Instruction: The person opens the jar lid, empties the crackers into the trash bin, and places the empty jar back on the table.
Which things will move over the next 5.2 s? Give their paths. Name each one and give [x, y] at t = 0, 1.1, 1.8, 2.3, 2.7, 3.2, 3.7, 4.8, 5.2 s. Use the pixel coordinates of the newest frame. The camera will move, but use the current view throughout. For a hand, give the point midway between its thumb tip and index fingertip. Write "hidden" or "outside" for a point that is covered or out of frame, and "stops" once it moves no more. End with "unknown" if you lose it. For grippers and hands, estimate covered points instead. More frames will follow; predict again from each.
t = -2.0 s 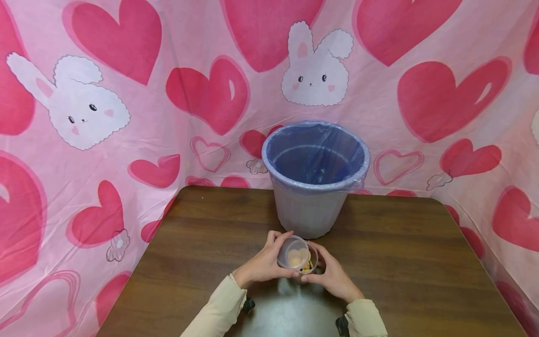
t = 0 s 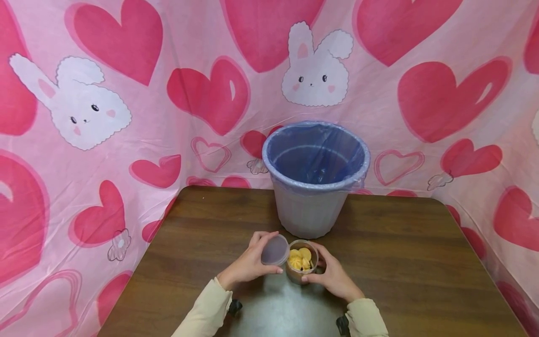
round translucent plastic lid: [275, 251] [252, 250] [240, 251] [237, 251] [234, 253] [231, 254] stops
left hand: [280, 254] [256, 251] [243, 251] [239, 252] [237, 252] [235, 254] stops

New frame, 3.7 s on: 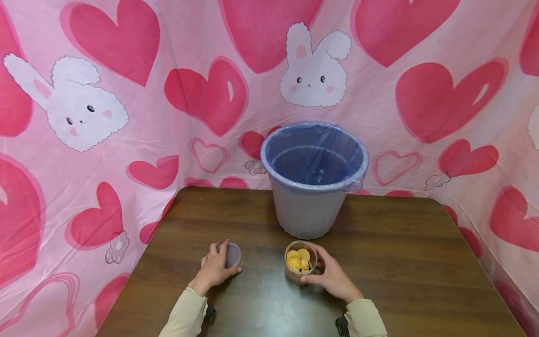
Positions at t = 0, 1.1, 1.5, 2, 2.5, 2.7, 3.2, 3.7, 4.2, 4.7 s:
left hand: [233, 257] [232, 256] [232, 257] [232, 256] [233, 254] [235, 250] [241, 219] [255, 187] [268, 164] [285, 154]

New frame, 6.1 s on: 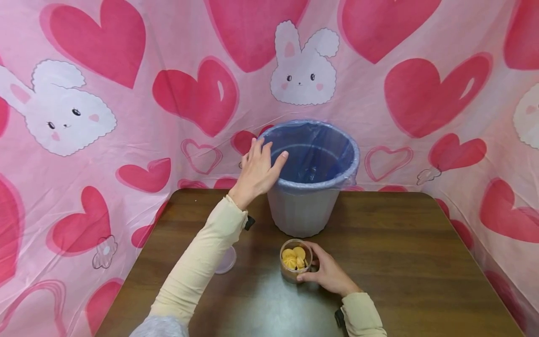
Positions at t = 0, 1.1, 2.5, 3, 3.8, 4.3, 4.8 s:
clear plastic jar of crackers: [296, 260] [296, 260] [295, 259] [295, 257] [303, 248] [312, 242] [326, 235]
right hand: [299, 263] [296, 263] [295, 262] [295, 260] [303, 248] [315, 241] [330, 234]

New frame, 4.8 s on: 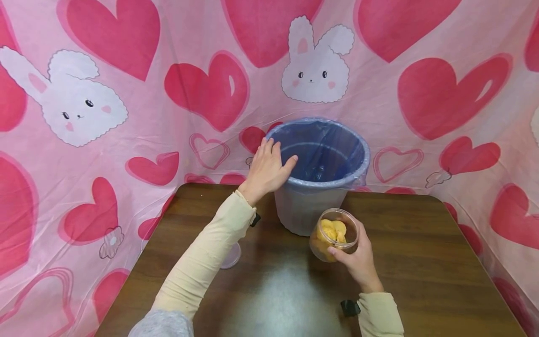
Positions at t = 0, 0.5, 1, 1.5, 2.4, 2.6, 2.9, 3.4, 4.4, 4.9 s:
clear plastic jar of crackers: [334, 235] [349, 231] [361, 223] [373, 215] [386, 199] [389, 194] [393, 187] [396, 178] [399, 161] [397, 152]
right hand: [338, 233] [354, 227] [366, 219] [378, 211] [391, 193] [393, 188] [396, 180] [398, 171] [400, 155] [397, 145]

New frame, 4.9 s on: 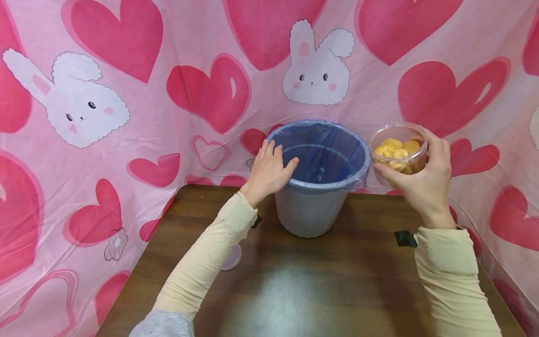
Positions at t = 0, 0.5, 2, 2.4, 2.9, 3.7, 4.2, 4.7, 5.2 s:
clear plastic jar of crackers: [398, 154] [393, 147] [372, 142] [368, 142] [366, 143] [362, 145] [360, 145] stops
right hand: [398, 147] [394, 141] [374, 137] [370, 138] [368, 140] [363, 141] [361, 141] stops

